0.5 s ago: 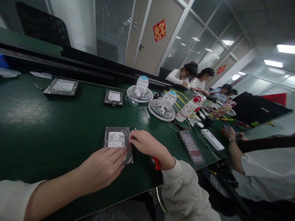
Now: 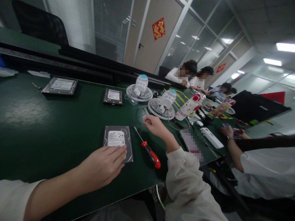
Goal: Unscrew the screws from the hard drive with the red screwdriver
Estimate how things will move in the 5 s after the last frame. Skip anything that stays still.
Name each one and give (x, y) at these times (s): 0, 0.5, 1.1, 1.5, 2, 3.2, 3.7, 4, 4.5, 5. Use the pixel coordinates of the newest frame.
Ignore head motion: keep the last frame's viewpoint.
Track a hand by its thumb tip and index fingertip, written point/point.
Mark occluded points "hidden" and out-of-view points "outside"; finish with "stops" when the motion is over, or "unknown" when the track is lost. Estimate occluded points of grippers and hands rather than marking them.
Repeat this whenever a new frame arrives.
red and black screwdriver: (149, 150) (149, 150) (148, 150) (156, 141) (147, 118) (157, 130) (152, 132) (150, 130) (146, 128) (149, 130)
left hand: (123, 161)/(127, 154) (123, 162)/(127, 154) (123, 158)/(126, 152) (121, 155)/(125, 151) (124, 165)/(129, 159) (126, 166)/(133, 158) stops

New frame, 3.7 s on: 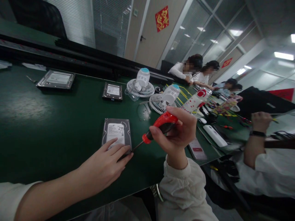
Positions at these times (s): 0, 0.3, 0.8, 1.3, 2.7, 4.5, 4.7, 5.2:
red and black screwdriver: (155, 130) (152, 129) (148, 126) (151, 127) (153, 128) (145, 126) (144, 129) (145, 129)
right hand: (151, 128)/(167, 106) (151, 128)/(154, 101) (156, 121)/(160, 97) (166, 118)/(165, 97) (153, 118)/(168, 103) (157, 119)/(163, 89) (156, 126)/(162, 97) (149, 127)/(163, 96)

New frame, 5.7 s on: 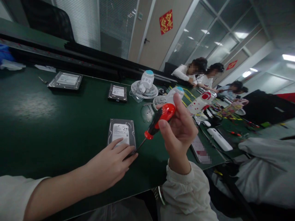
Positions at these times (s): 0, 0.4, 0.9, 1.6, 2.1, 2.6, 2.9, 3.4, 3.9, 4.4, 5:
left hand: (129, 166)/(137, 156) (128, 172)/(138, 157) (123, 178)/(138, 159) (129, 170)/(139, 156) stops
right hand: (159, 124)/(176, 97) (159, 120)/(176, 96) (162, 119)/(174, 97) (157, 119)/(172, 99) (162, 118)/(174, 96) (163, 117)/(169, 99) (167, 114)/(170, 97) (158, 117)/(169, 103) (155, 118)/(166, 100) (159, 116)/(167, 95) (160, 117)/(168, 100)

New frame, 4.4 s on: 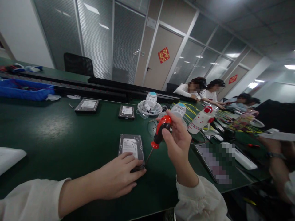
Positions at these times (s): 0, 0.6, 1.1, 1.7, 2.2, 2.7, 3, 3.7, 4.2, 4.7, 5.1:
red and black screwdriver: (159, 137) (159, 138) (158, 137) (157, 136) (159, 137) (160, 138) (160, 137) (160, 138) (161, 139) (161, 138) (163, 141)
right hand: (162, 129)/(166, 112) (162, 129)/(167, 115) (157, 130)/(164, 115) (159, 128)/(164, 112) (164, 129)/(167, 111) (163, 131)/(169, 114) (163, 130)/(169, 113) (161, 131)/(171, 113) (164, 132)/(171, 113) (167, 131)/(172, 113) (172, 133)/(177, 117)

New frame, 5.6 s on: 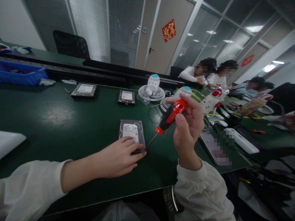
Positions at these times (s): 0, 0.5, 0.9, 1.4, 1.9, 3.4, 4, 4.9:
right hand: (174, 115)/(181, 94) (176, 114)/(183, 93) (176, 113)/(182, 92) (170, 116)/(181, 101) (165, 116)/(181, 96) (167, 114)/(183, 98) (172, 114)/(186, 102) (170, 117)/(183, 96)

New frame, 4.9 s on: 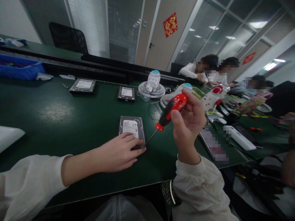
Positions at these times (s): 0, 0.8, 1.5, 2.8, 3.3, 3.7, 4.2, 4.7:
right hand: (171, 113)/(185, 91) (167, 114)/(186, 88) (177, 113)/(186, 88) (167, 112)/(184, 91) (172, 110)/(186, 91) (176, 112)/(188, 90) (180, 112)/(189, 88) (176, 112)/(183, 93)

